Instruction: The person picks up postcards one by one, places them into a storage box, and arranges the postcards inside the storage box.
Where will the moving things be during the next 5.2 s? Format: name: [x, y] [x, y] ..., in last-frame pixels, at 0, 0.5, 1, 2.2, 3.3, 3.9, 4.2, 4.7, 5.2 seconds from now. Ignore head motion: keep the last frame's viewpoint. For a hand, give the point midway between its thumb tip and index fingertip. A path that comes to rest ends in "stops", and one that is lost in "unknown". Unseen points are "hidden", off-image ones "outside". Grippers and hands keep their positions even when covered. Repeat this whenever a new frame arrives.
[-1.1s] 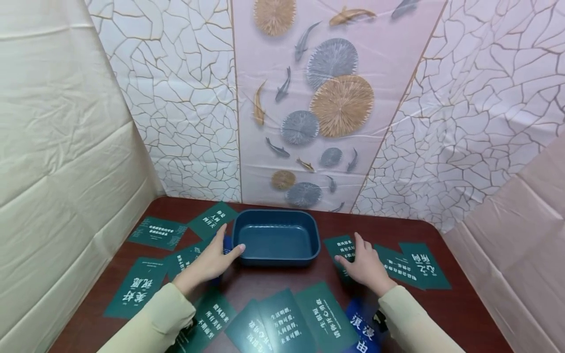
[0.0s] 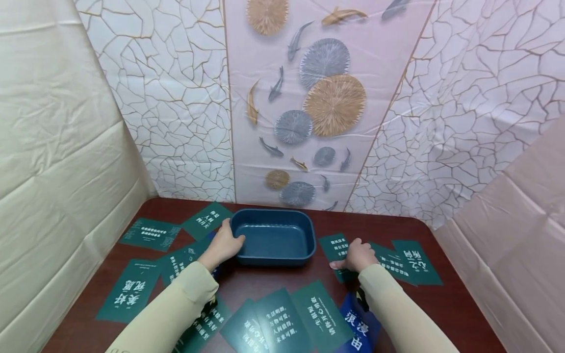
green postcard with three text lines: [340, 256] [338, 256] [338, 251] [337, 250] [339, 252] [339, 253] [338, 253] [341, 245] [337, 209]
right hand: [349, 253] [351, 251] [351, 249] [350, 248] [350, 248] [351, 247] [351, 248] [358, 236] [357, 203]

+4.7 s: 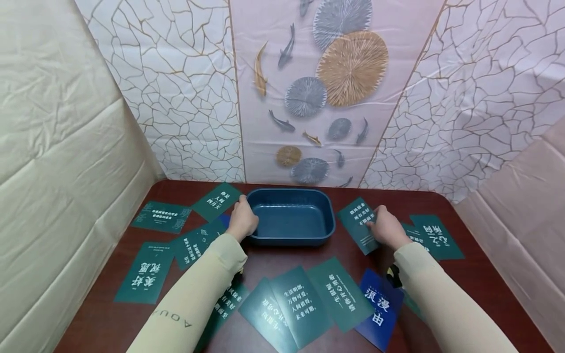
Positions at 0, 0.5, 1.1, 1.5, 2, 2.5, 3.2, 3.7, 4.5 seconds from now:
green postcard with three text lines: [362, 226] [358, 187] [316, 198] [303, 210] [295, 216] [291, 221] [291, 226] stops
right hand: [376, 215] [376, 180] [333, 189] [317, 202] [308, 207] [306, 211] [304, 218] [305, 213] [433, 228]

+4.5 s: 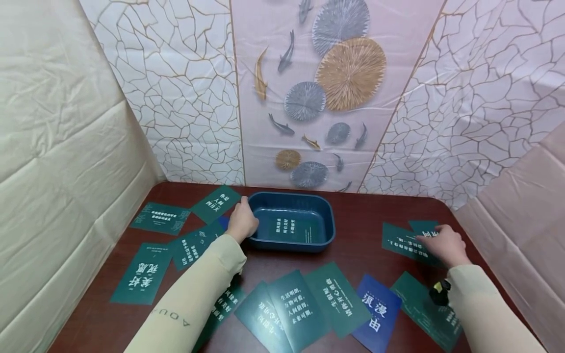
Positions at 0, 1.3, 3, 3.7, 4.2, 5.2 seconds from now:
green postcard reading 心之所向: [429, 233] [433, 238] [433, 230] [380, 209] [352, 196] [309, 212]
right hand: [431, 233] [448, 247] [456, 228] [403, 204] [375, 193] [326, 202]

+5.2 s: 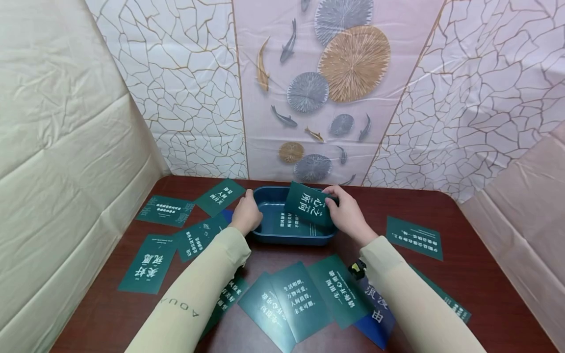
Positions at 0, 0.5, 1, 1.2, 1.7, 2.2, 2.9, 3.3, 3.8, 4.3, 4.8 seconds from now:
green postcard reading 心之所向: [312, 205] [300, 216] [295, 221] [295, 223] stops
green postcard with long text line: [414, 237] [414, 237] [414, 237] [414, 237] [414, 237] [414, 237] [414, 237] [414, 237] [402, 235] [402, 235] [406, 240]
right hand: [329, 195] [317, 206] [314, 209] [312, 212] [311, 213] [311, 212] [362, 192] [400, 213] [410, 230] [412, 232] [420, 235]

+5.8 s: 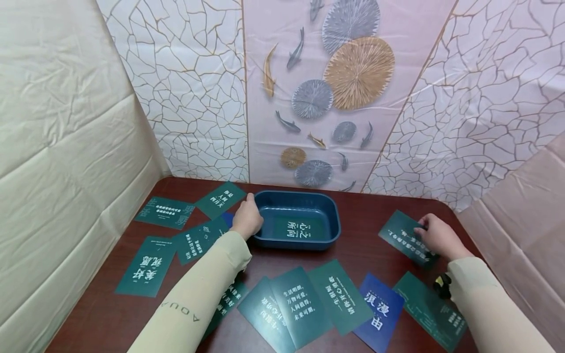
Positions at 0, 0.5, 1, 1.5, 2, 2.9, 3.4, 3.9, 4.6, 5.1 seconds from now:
green postcard with long text line: [409, 238] [382, 216] [345, 191] [305, 208] [300, 217] [288, 229] [290, 230] [300, 235] stops
green postcard with small print: [431, 311] [431, 311] [431, 311] [431, 311] [431, 311] [431, 311] [431, 311] [431, 311] [431, 311] [450, 321]
right hand: [419, 228] [397, 203] [365, 183] [321, 197] [312, 205] [301, 221] [300, 223] [305, 214] [388, 247] [421, 287]

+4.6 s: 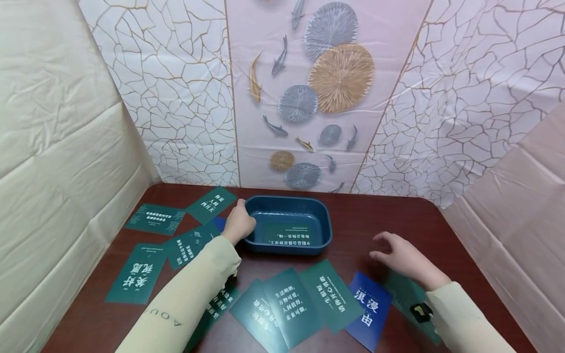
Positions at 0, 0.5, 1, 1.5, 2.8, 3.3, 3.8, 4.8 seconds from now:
green postcard with small print: [417, 307] [419, 306] [415, 302] [415, 302] [416, 255] [372, 217] [329, 199] [282, 219]
right hand: [375, 245] [408, 282] [408, 290] [407, 283] [410, 239] [372, 199] [340, 184] [295, 210]

